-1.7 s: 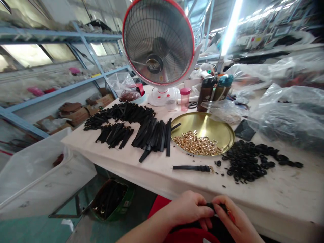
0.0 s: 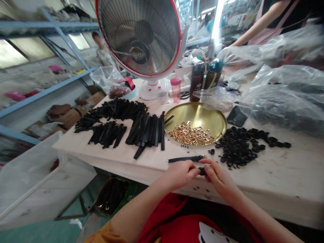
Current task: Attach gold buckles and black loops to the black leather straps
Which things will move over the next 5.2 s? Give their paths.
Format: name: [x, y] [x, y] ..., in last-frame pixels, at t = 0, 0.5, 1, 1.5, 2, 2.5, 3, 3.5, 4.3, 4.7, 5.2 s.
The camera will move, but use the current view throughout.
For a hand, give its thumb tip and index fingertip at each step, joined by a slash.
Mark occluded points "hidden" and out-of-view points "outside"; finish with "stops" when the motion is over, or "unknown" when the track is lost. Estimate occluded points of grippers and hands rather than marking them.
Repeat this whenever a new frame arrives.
black leather strap with gold clasp: [202, 171] [187, 160] stops
black leather strap: hidden hidden hidden [200, 173] [193, 169] [189, 170] [196, 176] [207, 172] [203, 180] [205, 183] [201, 172]
small black loop: hidden hidden hidden hidden hidden hidden hidden [220, 166] [208, 178] [214, 175] [195, 173]
left hand: [198, 170]/[195, 174] [155, 134]/[155, 133] [145, 129]/[146, 127] [184, 174]/[188, 177] [185, 161]/[186, 161] [195, 164]/[195, 168] [202, 176]/[202, 180] [209, 176]/[209, 183] [206, 182]/[206, 190] [204, 188]/[204, 197] [195, 173]/[195, 164]
right hand: [205, 166]/[199, 163] [207, 166]/[206, 161] [205, 165]/[203, 161] [224, 160]/[223, 159] [218, 182]/[220, 189] [259, 157]/[257, 156] [251, 152]/[252, 152] [223, 166]/[224, 171] [208, 176]/[207, 176] [214, 175]/[211, 173] [197, 174]/[194, 174]

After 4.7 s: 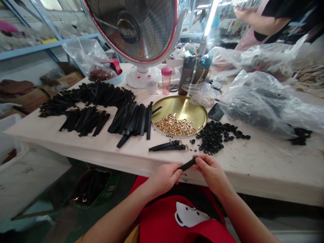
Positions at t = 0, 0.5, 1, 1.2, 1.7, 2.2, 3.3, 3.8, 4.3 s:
black leather strap: [185, 167] [183, 158] [166, 148] [165, 149] [171, 142] [172, 150] [173, 158] [181, 161] [181, 162]
small black loop: [194, 160] [178, 159] [166, 146] [165, 148] hidden hidden hidden hidden hidden
gold buckle clasp: hidden hidden hidden hidden [181, 144] [184, 154] [181, 162] [178, 161] [178, 165]
left hand: [184, 171]/[183, 179] [178, 159]/[178, 151] [167, 148]/[168, 152] [165, 151]/[167, 154] [178, 144]/[175, 147] [179, 155]/[176, 158] [180, 162]/[180, 163] [178, 166]/[180, 170] [182, 167]/[179, 173]
right hand: [193, 160]/[191, 159] [179, 159]/[176, 161] [188, 126]/[188, 128] [188, 125]/[188, 127] [177, 147]/[180, 150] [179, 159]/[177, 159] [184, 161]/[182, 157] [181, 163]/[182, 161] [183, 162]/[183, 170]

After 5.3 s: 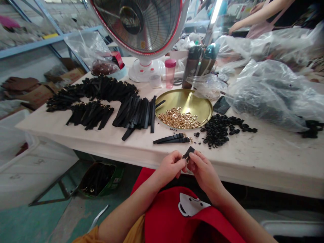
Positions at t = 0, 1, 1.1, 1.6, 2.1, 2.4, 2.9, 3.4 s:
black leather strap: [187, 155] [192, 155] [195, 152] [197, 160] [186, 152] [185, 155] [180, 157] [186, 145]
small black loop: hidden hidden hidden hidden hidden hidden [231, 128] [194, 141]
left hand: [187, 161]/[184, 164] [188, 158]/[187, 162] [189, 159]/[187, 163] [193, 160]/[194, 156] [189, 153]/[187, 158] [187, 155]/[186, 160] [182, 159]/[182, 163] [188, 145]/[190, 149]
right hand: [191, 154]/[194, 163] [191, 157]/[193, 157] [190, 156]/[192, 158] [199, 163]/[195, 161] [241, 131]/[238, 130] [239, 129]/[239, 130] [233, 133]/[232, 133] [197, 140]/[195, 142]

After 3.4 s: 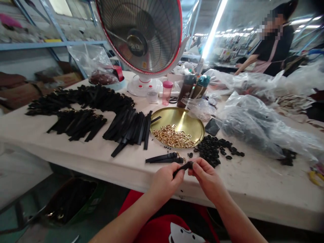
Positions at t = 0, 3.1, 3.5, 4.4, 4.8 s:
black leather strap: [182, 169] hidden [161, 205] [168, 201] [172, 204]
small black loop: [190, 165] hidden [163, 203] [170, 199] [173, 202]

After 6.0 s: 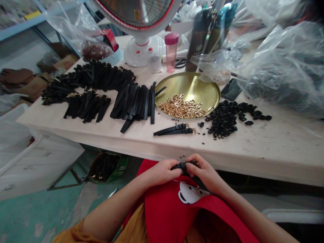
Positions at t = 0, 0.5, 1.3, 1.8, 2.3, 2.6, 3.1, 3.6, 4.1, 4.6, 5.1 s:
black leather strap: [181, 167] [183, 179] [184, 186] [182, 186] [182, 188] [183, 190] [181, 190] [183, 192] [183, 192] [181, 190] [182, 189]
small black loop: [183, 166] [184, 178] [185, 186] [183, 186] [183, 188] [183, 191] [182, 191] [183, 192] [183, 192] [183, 190] [183, 189]
left hand: [181, 172]/[181, 176] [182, 180]/[178, 187] [182, 186]/[183, 196] [181, 189]/[177, 193] [180, 188]/[177, 194] [180, 191]/[177, 196] [180, 189]/[177, 194] [180, 191]/[178, 199] [181, 191]/[177, 199] [182, 195]/[181, 196] [182, 194]/[181, 197]
right hand: [186, 164]/[188, 162] [185, 177]/[188, 176] [187, 186]/[189, 184] [185, 186]/[186, 187] [185, 187]/[188, 189] [185, 192]/[189, 194] [185, 191]/[185, 193] [188, 193]/[190, 201] [187, 192]/[188, 196] [186, 185]/[187, 188] [185, 184]/[185, 187]

